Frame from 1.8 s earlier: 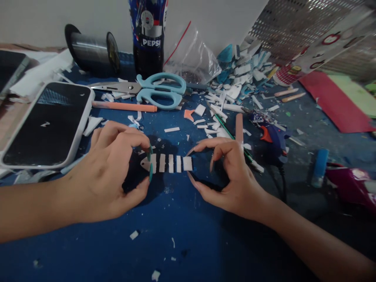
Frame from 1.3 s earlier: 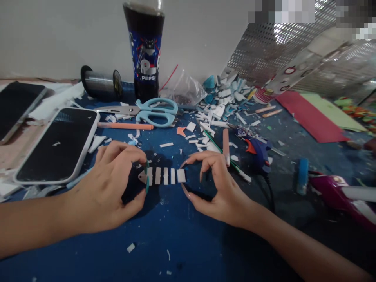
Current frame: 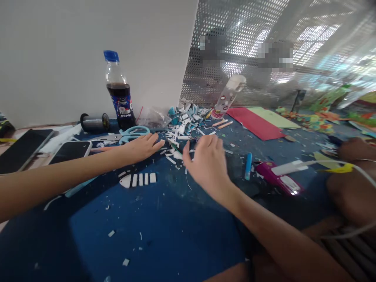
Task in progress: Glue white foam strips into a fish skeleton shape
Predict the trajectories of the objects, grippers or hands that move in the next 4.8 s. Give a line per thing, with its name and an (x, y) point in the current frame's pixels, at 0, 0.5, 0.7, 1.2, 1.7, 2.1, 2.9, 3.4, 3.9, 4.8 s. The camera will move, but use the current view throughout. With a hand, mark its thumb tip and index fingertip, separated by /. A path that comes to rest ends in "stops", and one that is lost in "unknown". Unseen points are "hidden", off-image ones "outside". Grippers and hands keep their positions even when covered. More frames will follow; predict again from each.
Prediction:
white foam fish tail piece: hidden hidden hidden hidden hidden hidden (125, 169) (116, 162) (115, 161) (112, 158)
blue hot glue gun: hidden (210, 148) (209, 146) (209, 147) (210, 138) (204, 135) (173, 155) (175, 149) (177, 149) (177, 147)
left hand: (152, 145)/(162, 144) (137, 145)/(145, 143) (148, 145)/(153, 145) (183, 147)/(187, 141) (181, 143)/(184, 138) (148, 145)/(156, 141) (128, 179)/(123, 163) (117, 167)/(118, 151) (119, 167)/(120, 152) (119, 162)/(121, 153)
right hand: (187, 149)/(196, 146) (201, 151)/(207, 154) (202, 149)/(204, 145) (201, 151)/(203, 148) (206, 134)/(204, 144) (194, 134)/(202, 146) (166, 167)/(178, 163) (169, 161)/(181, 159) (171, 161)/(184, 161) (172, 159)/(184, 160)

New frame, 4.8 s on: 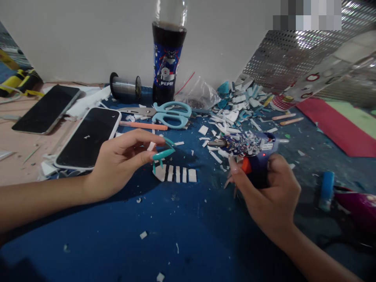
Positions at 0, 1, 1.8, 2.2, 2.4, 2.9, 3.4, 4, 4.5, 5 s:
white foam fish tail piece: (152, 146) (168, 163) (167, 164) (167, 163) (167, 162) (167, 163) (167, 162) (166, 163) (163, 158) (166, 161)
blue hot glue gun: (251, 150) (242, 162) (238, 164) (238, 165) (238, 165) (239, 165) (239, 165) (239, 168) (299, 132) (284, 149)
left hand: (159, 154)/(165, 142) (168, 169)/(174, 158) (167, 169)/(171, 158) (167, 168)/(170, 158) (167, 168)/(170, 158) (168, 168)/(169, 157) (168, 167)/(171, 158) (168, 168)/(169, 161) (164, 161)/(164, 155) (163, 164)/(169, 156)
right hand: (229, 163)/(248, 170) (218, 173)/(239, 172) (221, 173)/(237, 171) (223, 174)/(238, 174) (223, 174)/(239, 173) (225, 175)/(240, 174) (227, 177)/(238, 172) (228, 176)/(240, 176) (266, 142)/(301, 153) (266, 147)/(294, 165)

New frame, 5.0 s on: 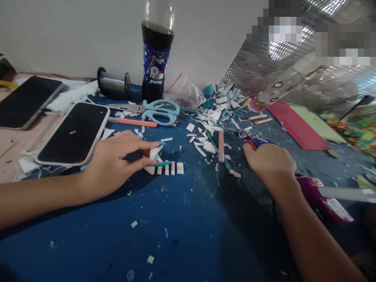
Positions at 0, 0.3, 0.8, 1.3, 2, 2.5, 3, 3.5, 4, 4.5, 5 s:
white foam fish skeleton body: (164, 168) (164, 168) (164, 168) (164, 168) (164, 168) (164, 168) (154, 167) stops
white foam fish tail piece: (156, 154) (155, 153) (152, 153) (153, 151) (159, 152) (183, 171) (179, 187) (180, 181) stops
blue hot glue gun: (255, 143) (249, 151) stops
left hand: (152, 156)/(158, 149) (152, 155)/(160, 147) (153, 154)/(156, 144) (154, 155)/(157, 144) (158, 168)/(156, 123) (152, 173)/(156, 139) (150, 174)/(148, 144) (156, 224)/(156, 190) (173, 231)/(167, 189) (169, 213)/(168, 187) (161, 177)/(158, 167)
right hand: (242, 141)/(262, 155) (234, 134)/(249, 148) (204, 112)/(187, 146) (183, 116)/(183, 131) (163, 136)/(173, 156) (187, 159)/(197, 177) (184, 177)/(184, 188) (189, 171)/(186, 179) (191, 171)/(185, 177) (189, 187)/(192, 169) (188, 190)/(187, 176)

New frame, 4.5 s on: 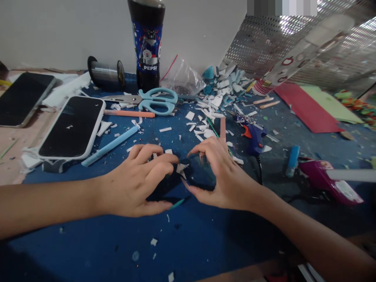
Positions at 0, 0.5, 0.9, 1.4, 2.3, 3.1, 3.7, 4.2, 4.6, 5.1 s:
left hand: (170, 200)/(168, 176) (161, 167)/(157, 156) (161, 163)/(156, 153) (159, 166)/(153, 156) (157, 165)/(151, 154) (158, 169)/(154, 157) (158, 170)/(155, 157) (157, 171)/(158, 158) stops
right hand: (189, 175)/(192, 158) (189, 178)/(188, 164) (185, 173)/(184, 160) (193, 154)/(189, 149) (186, 168)/(192, 156) (188, 170)/(192, 159) (189, 162)/(195, 177) (189, 163)/(196, 177) stops

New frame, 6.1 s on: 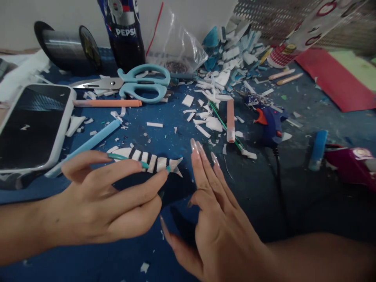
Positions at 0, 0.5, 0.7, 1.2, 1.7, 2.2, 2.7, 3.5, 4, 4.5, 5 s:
white foam fish skeleton body: (141, 159) (142, 158) (142, 158) (141, 159) (137, 162) (132, 165) stops
white foam fish tail piece: (175, 166) (175, 166) (175, 166) (175, 167) (173, 170) (168, 171) (166, 168) stops
left hand: (140, 195)/(147, 206) (144, 195)/(148, 205) (140, 196)/(146, 203) (137, 197)/(137, 202) (123, 180)/(122, 157) (116, 177)/(110, 157) (116, 178)/(113, 157) (125, 179)/(118, 158) (123, 177)/(119, 157) stops
right hand: (170, 222)/(184, 201) (163, 224)/(178, 194) (162, 223)/(178, 188) (162, 222)/(177, 188) (181, 181)/(206, 176) (163, 180)/(178, 162) (167, 178)/(178, 163) (159, 177)/(169, 166) (161, 178)/(171, 169) stops

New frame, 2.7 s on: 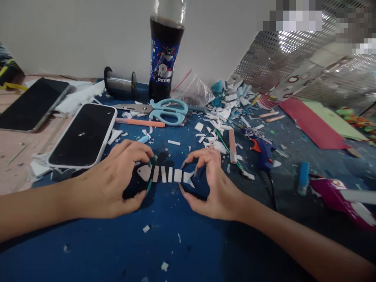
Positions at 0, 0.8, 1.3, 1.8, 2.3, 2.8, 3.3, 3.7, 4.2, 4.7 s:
right hand: (185, 188)/(199, 175) (178, 187)/(192, 177) (180, 187)/(192, 179) (181, 190)/(193, 179) (181, 189)/(193, 179) (186, 188)/(197, 179) (186, 188)/(198, 179) (187, 188)/(199, 181) (194, 187)/(205, 180) (194, 188)/(204, 178)

